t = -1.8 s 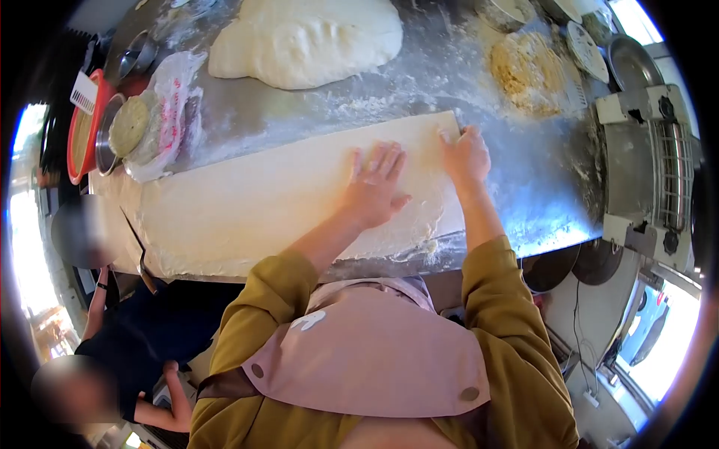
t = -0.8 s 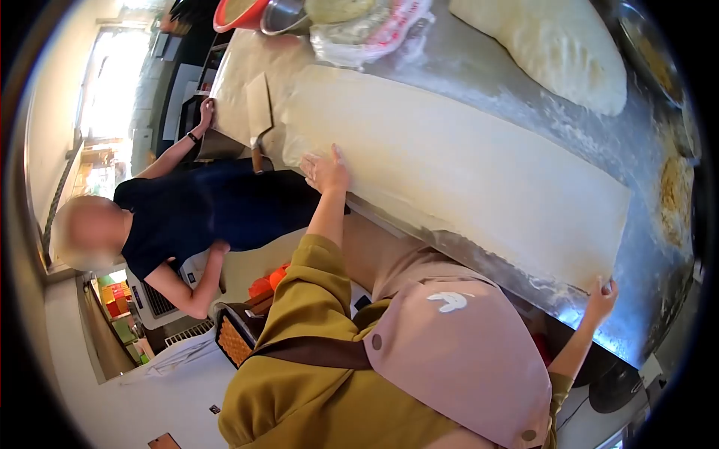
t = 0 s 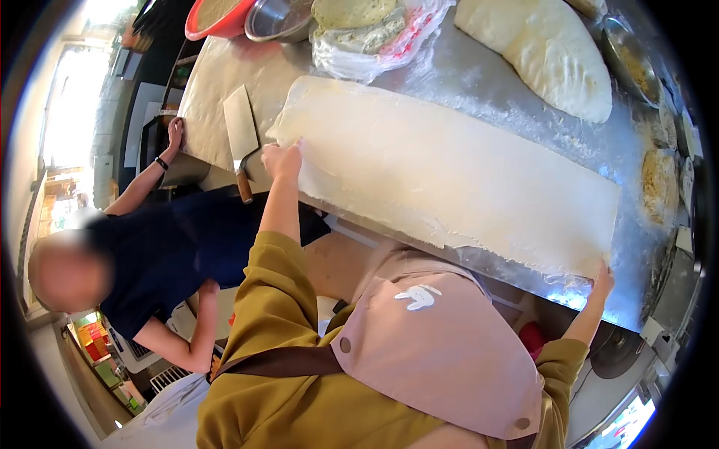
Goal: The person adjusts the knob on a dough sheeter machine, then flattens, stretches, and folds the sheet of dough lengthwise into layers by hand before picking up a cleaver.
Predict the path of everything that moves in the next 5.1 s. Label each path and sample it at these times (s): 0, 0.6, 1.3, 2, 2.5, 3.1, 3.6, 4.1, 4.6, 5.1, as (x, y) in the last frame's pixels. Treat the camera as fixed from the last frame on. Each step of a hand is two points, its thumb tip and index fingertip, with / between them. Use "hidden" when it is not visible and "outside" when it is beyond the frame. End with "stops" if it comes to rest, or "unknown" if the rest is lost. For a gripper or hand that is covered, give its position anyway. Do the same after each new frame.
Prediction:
long sheet of white dough: (449, 174) (442, 180) (462, 182) (470, 180) (503, 165) (528, 162) (531, 169) (543, 173) (547, 178) (554, 183)
left hand: (303, 138)/(282, 145) (326, 102)/(321, 77) (335, 110)/(338, 91) (330, 101)/(326, 93) (300, 67)/(299, 52) (340, 145)/(346, 134) (341, 179)/(352, 149) (480, 218)/(504, 194) (510, 209)/(531, 186) (539, 232)/(558, 204)
right hand: (601, 258)/(602, 261) (606, 219)/(611, 212) (601, 201)/(606, 187) (601, 199)/(606, 193) (652, 214)/(655, 203) (639, 273)/(639, 266) (611, 275)/(619, 266) (627, 214)/(625, 218) (638, 216)/(630, 216) (644, 222)/(646, 223)

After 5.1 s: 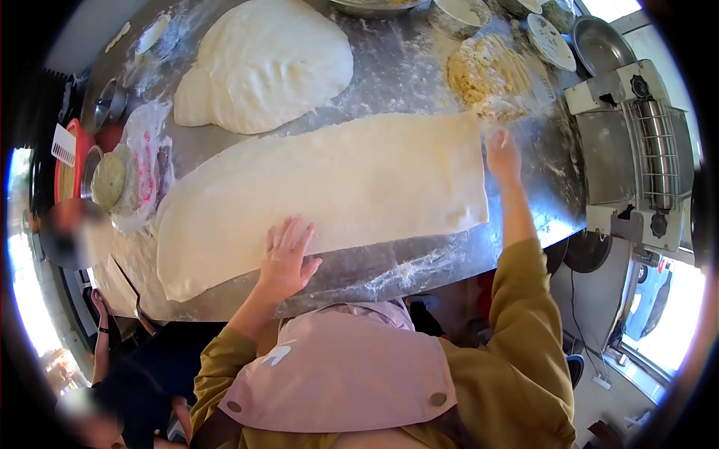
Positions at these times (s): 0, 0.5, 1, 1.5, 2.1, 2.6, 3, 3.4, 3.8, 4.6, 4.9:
long sheet of white dough: (331, 189) (316, 192) (288, 203) (246, 223) (246, 223) (241, 221) (274, 210) (274, 215) (274, 222) (236, 225) (251, 213)
plastic bag of greenish dough: (127, 174) (127, 174) (127, 174) (134, 178) (124, 167) (138, 142) stops
left hand: (313, 260)/(310, 226) (327, 265)/(322, 229) (203, 243)/(181, 233) (165, 215)/(163, 213) (118, 212)/(122, 201) (160, 209)/(149, 198) (180, 222)/(177, 216) (176, 238)/(175, 230) (192, 282)/(190, 273) (149, 222)/(140, 213) (170, 255)/(161, 257)
right hand: (488, 134)/(497, 131) (474, 194)/(480, 187) (502, 202)/(509, 201) (288, 222)/(286, 198) (130, 166)/(133, 166) (197, 218)/(202, 210) (265, 276)/(271, 265) (265, 285)/(270, 272) (228, 277)/(235, 269) (170, 216)/(175, 199) (237, 266)/(237, 259)

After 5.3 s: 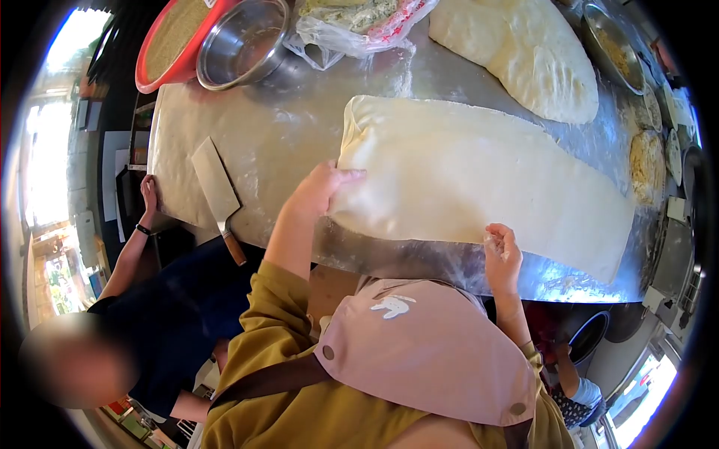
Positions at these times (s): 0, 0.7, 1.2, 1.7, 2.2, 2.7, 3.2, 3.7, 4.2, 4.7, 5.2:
long sheet of white dough: (477, 177) (476, 175) (474, 178) (478, 179) (477, 178) (468, 173) (473, 176) (485, 178) (520, 195) stops
left hand: (366, 166)/(362, 171) (357, 163)/(356, 150) (341, 188)/(332, 175) (347, 187)/(352, 172) (350, 191)/(347, 175) (410, 211)/(409, 170) (362, 134)/(346, 117) (392, 160)/(388, 122) (426, 205)/(432, 164) (529, 223)/(530, 185) (529, 221)/(523, 185)
right hand: (488, 238)/(490, 227) (480, 249)/(482, 241) (466, 260)/(460, 259) (451, 245)/(439, 242) (452, 253)/(444, 250) (507, 215)/(524, 194) (483, 214)/(500, 187) (480, 205)/(499, 179) (563, 224)/(581, 207) (637, 219)/(647, 209) (644, 91)/(636, 96)

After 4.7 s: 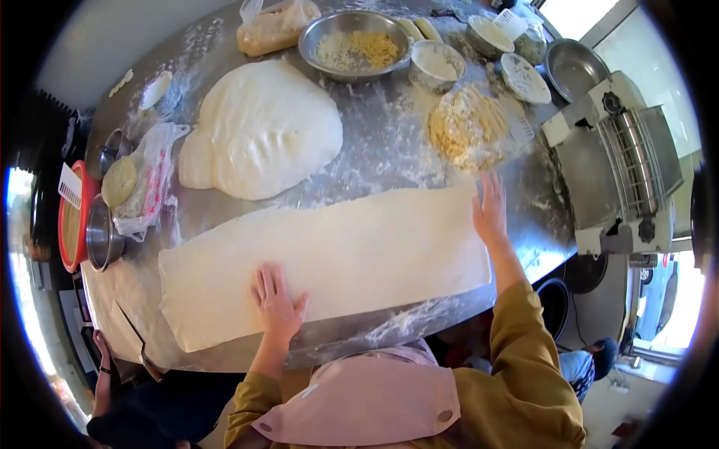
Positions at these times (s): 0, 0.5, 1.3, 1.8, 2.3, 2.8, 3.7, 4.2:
left hand: (301, 295)/(275, 266) (304, 292)/(276, 267) (308, 291)/(284, 265) (300, 294)/(279, 268) (281, 315)/(263, 294) (338, 286)/(310, 257) (219, 311)/(197, 294) (216, 304)/(191, 283)
right hand: (475, 197)/(483, 176) (409, 55)/(414, 67) (406, 60)/(408, 65) (445, 231)/(463, 215) (309, 291)/(318, 255) (429, 204)/(455, 189) (212, 287)/(214, 256) (302, 262)/(320, 237)

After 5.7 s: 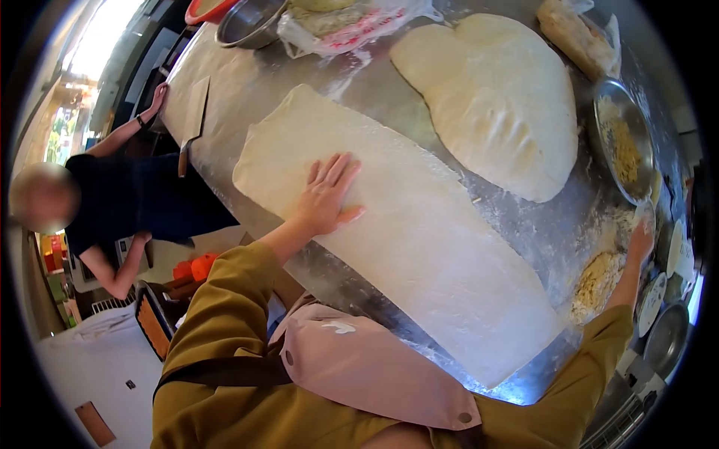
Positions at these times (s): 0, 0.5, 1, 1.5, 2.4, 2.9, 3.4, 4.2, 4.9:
long sheet of white dough: (404, 219) (404, 219) (404, 219) (404, 219) (404, 219) (404, 219) (434, 219) (437, 228) (437, 227)
left hand: (357, 208)/(356, 164) (356, 207)/(353, 166) (243, 172)/(235, 148) (254, 189)/(252, 156) (320, 173)/(317, 132) (373, 246)/(383, 206) (387, 307)/(406, 300) (437, 348)/(454, 346) (444, 351)/(455, 348)
right hand: (645, 216)/(641, 221) (447, 241)/(466, 228) (246, 185)/(251, 156) (296, 122)/(319, 99) (332, 192)/(362, 172) (496, 323)/(520, 327) (486, 376)/(506, 372) (470, 376)/(476, 367) (474, 382)/(479, 374)

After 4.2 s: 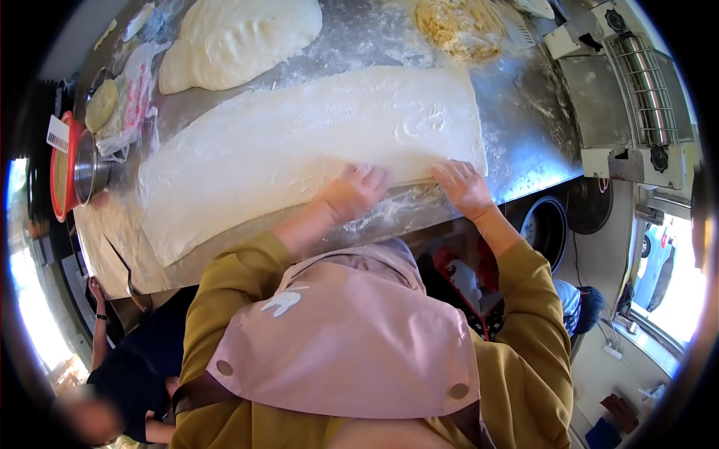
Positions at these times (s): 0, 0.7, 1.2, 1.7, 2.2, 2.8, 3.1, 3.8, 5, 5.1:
long sheet of white dough: (320, 146) (319, 145) (319, 146) (318, 150) (312, 148) (291, 143) (290, 138) (280, 156) (281, 143) (281, 144)
left hand: (380, 192)/(386, 174) (386, 187)/(391, 175) (405, 196)/(405, 161) (405, 162)/(398, 121) (377, 180)/(375, 141) (183, 233)/(163, 233) (172, 226)/(152, 223) (174, 257)/(168, 243) (170, 253)/(169, 237) (170, 249)/(169, 235)
right hand: (443, 182)/(434, 168) (454, 181)/(445, 170) (468, 165)/(475, 151) (472, 148)/(483, 152) (485, 146)/(490, 147) (486, 152)/(497, 145) (445, 128)/(459, 113) (301, 204)/(289, 188) (318, 191)/(302, 181) (315, 187)/(300, 179)

